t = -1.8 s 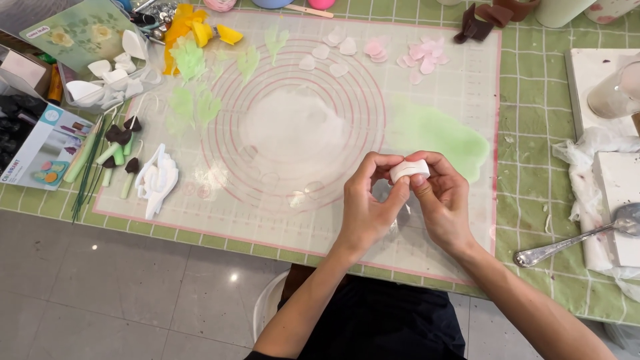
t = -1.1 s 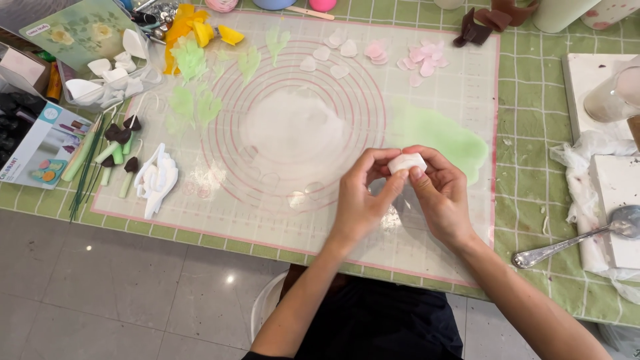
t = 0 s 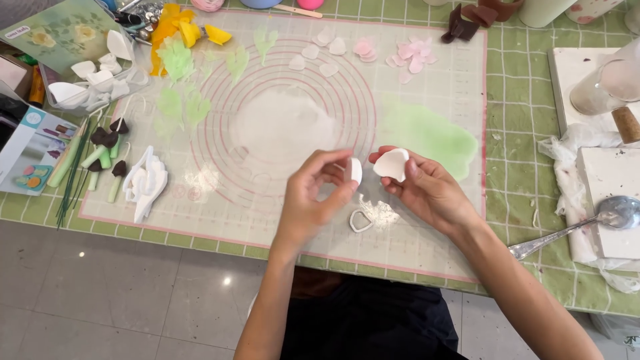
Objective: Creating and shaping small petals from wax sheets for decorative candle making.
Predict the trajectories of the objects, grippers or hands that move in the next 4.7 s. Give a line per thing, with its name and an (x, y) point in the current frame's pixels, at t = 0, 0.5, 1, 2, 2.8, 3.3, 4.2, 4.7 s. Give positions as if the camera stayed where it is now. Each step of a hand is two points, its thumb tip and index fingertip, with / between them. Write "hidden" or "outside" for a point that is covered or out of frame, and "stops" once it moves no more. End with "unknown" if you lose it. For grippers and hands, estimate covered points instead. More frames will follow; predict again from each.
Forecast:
white convex petal mold half: (356, 171) (369, 193) stops
thin white wax petal: (390, 165) (392, 174) (389, 177) (374, 168) (312, 27) (310, 27) stops
left hand: (356, 186)/(356, 150) (369, 171)/(371, 157) (399, 188)/(383, 166) (365, 172)/(361, 169) (307, 13)/(304, 21) (297, 28)/(294, 28) (293, 43)/(301, 40) (295, 44)/(300, 43)
right hand: (411, 157)/(382, 152) (416, 169)/(388, 159) (411, 173)/(391, 163) (409, 164)/(390, 153) (411, 155)/(389, 149) (407, 158)/(386, 154) (405, 160)/(383, 158) (403, 161)/(381, 158)

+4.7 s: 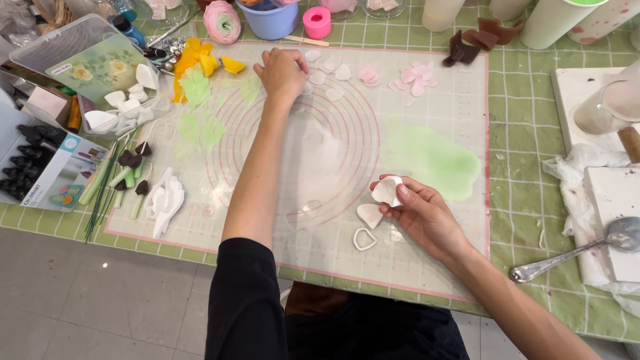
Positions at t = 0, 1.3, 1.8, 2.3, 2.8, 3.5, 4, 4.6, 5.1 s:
white concave petal mold half: (388, 190) (422, 196) (408, 216) (336, 212) (309, 208) hidden hidden (323, 211) (331, 225)
white petal-shaped outline cutter: (364, 239) (364, 252) (327, 244) (277, 210) (283, 210) (291, 215) (292, 214) (282, 213) (284, 218)
left hand: (300, 73)/(304, 73) (375, 240)/(355, 230) (331, 262)/(324, 239) (274, 228)/(275, 201) (281, 228)/(280, 197) (284, 224)/(280, 206) (286, 222)/(281, 206) (287, 230)/(276, 205) (286, 229)/(280, 211)
right hand: (402, 186)/(381, 182) (432, 177)/(419, 184) (402, 196)/(399, 202) (311, 221)/(306, 207) (288, 224)/(284, 203) (296, 223)/(293, 209) (295, 222)/(295, 209) (304, 233)/(294, 196) (310, 251)/(303, 205)

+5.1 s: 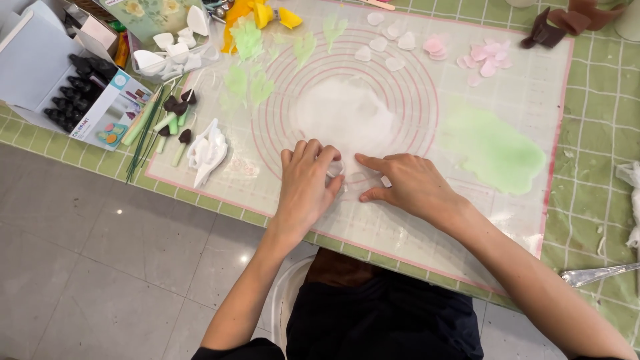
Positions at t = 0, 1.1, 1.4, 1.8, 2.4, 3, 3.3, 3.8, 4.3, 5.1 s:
white concave petal mold half: (386, 181) (360, 150) (354, 147) hidden hidden (361, 152) (361, 153) (362, 152) (351, 135) hidden
white petal-shaped outline cutter: (335, 170) (322, 147) (323, 147) (325, 150) (325, 149) (322, 152) (324, 153) (297, 130) (308, 133) (317, 134)
left hand: (340, 179)/(338, 159) (326, 149)/(325, 135) (322, 151)/(321, 138) (327, 159)/(321, 143) (328, 154)/(322, 146) (324, 164)/(324, 138) (324, 166)/(325, 150) (303, 141)/(298, 116) (310, 144)/(311, 124) (322, 148)/(320, 126)
right hand: (362, 203)/(359, 158) (340, 155)/(334, 135) (334, 154)/(328, 136) (333, 157)/(331, 147) (333, 156)/(334, 151) (338, 174)/(332, 134) (340, 175)/(334, 141) (339, 174)/(334, 139) (331, 145)/(324, 123) (330, 139)/(327, 134)

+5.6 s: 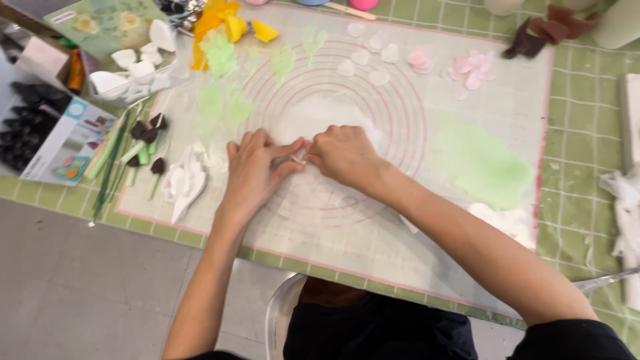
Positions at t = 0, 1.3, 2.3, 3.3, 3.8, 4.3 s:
white concave petal mold half: hidden (373, 174) (399, 186) (377, 180) (382, 182) (387, 184)
white petal-shaped outline cutter: (299, 155) (294, 158) (331, 181) (340, 186) stops
left hand: (304, 171)/(300, 146) (296, 173)/(296, 154) (334, 200)/(334, 175) (344, 203)/(342, 178) (344, 200)/(341, 178) (339, 202)/(340, 177)
right hand: (308, 157)/(315, 156) (351, 183)/(340, 159) (373, 192)/(360, 168) (357, 192)/(357, 182) (355, 191)/(358, 185) (363, 206)/(354, 165)

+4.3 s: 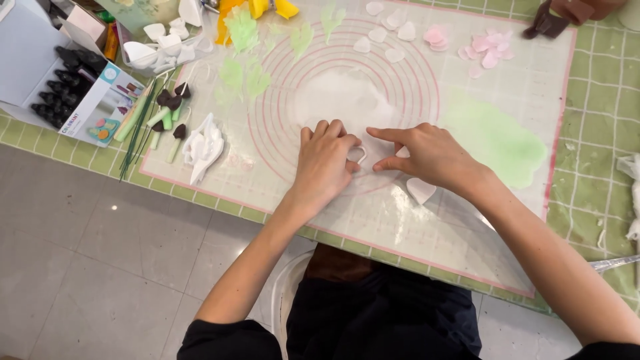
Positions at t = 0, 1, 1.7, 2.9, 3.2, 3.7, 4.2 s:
white concave petal mold half: (402, 152) (398, 154) (384, 142) hidden hidden (395, 138) (389, 146)
white petal-shaped outline cutter: (356, 154) (340, 130) (345, 140) stops
left hand: (354, 169)/(357, 145) (339, 124)/(338, 118) (341, 129)/(345, 128) (340, 154)/(339, 140) (340, 151)/(339, 143) (340, 151)/(339, 131) (344, 157)/(346, 136)
right hand: (377, 172)/(370, 134) (375, 174)/(368, 141) (357, 152)/(355, 128) (350, 156)/(354, 141) (348, 159)/(354, 145) (369, 162)/(362, 122) (364, 166)/(358, 130)

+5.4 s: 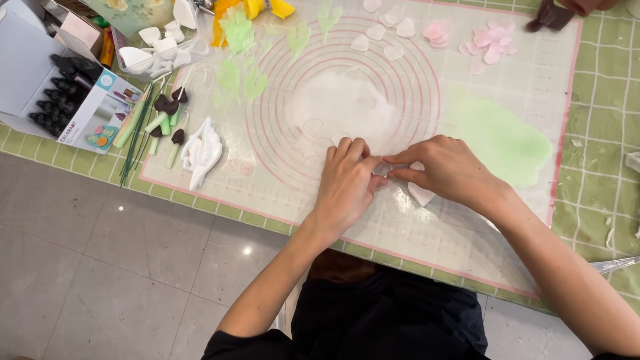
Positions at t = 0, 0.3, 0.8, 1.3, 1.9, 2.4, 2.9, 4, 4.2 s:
white concave petal mold half: (417, 166) (418, 164) (420, 160) (425, 159) (433, 167) (467, 204) (460, 214) (463, 193) (458, 171)
white petal-shaped outline cutter: (381, 170) (380, 171) (381, 168) (384, 170) (380, 156) (413, 205) (416, 216) (392, 218) (392, 218)
left hand: (382, 182)/(382, 161) (386, 185)/(378, 168) (385, 184)/(380, 159) (383, 180)/(385, 162) (378, 164)/(375, 144) (415, 205)/(414, 192) (419, 216)/(418, 204) (420, 184)/(417, 182) (433, 186)/(428, 183)
right hand: (393, 179)/(389, 166) (396, 178)/(395, 171) (398, 181)/(388, 161) (403, 179)/(394, 150) (400, 184)/(392, 129) (428, 211)/(416, 188) (424, 223)/(413, 195) (468, 168)/(438, 173) (476, 159)/(440, 145)

